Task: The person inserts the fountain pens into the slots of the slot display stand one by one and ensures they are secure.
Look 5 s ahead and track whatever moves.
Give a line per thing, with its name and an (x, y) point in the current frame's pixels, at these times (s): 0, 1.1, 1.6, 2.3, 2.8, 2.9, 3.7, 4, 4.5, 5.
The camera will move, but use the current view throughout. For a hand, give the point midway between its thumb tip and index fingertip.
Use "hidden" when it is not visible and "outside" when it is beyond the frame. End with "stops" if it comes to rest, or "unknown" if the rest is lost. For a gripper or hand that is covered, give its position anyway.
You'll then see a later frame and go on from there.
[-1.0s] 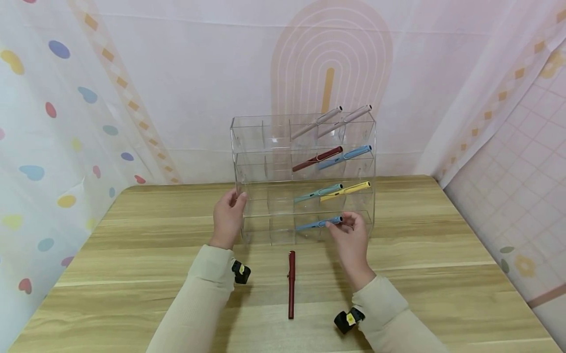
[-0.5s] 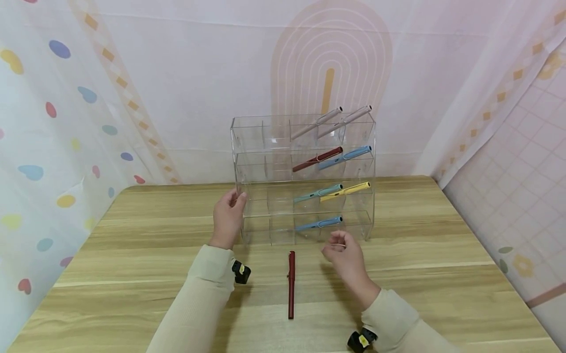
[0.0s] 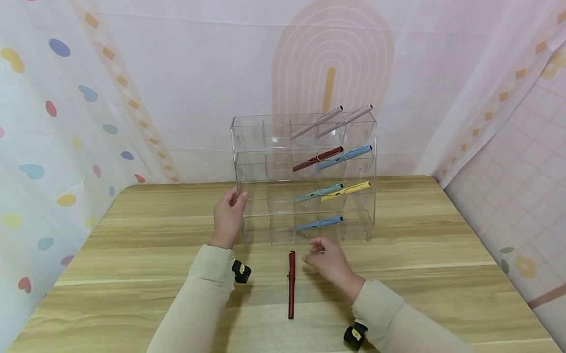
dark red fountain pen: (292, 284) (292, 283) (293, 285) (296, 286) (305, 272) (309, 269) (347, 240) (358, 230) (370, 212) (357, 213)
right hand: (293, 250) (274, 262) (276, 263) (278, 254) (291, 238) (296, 234) (344, 212) (359, 206) (376, 198) (364, 203)

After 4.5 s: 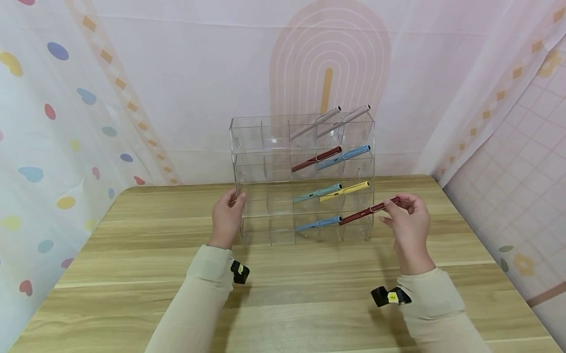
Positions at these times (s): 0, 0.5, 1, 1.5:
dark red fountain pen: (369, 212) (356, 213) (348, 216) (346, 219)
right hand: (375, 198) (362, 203) (350, 209) (347, 212)

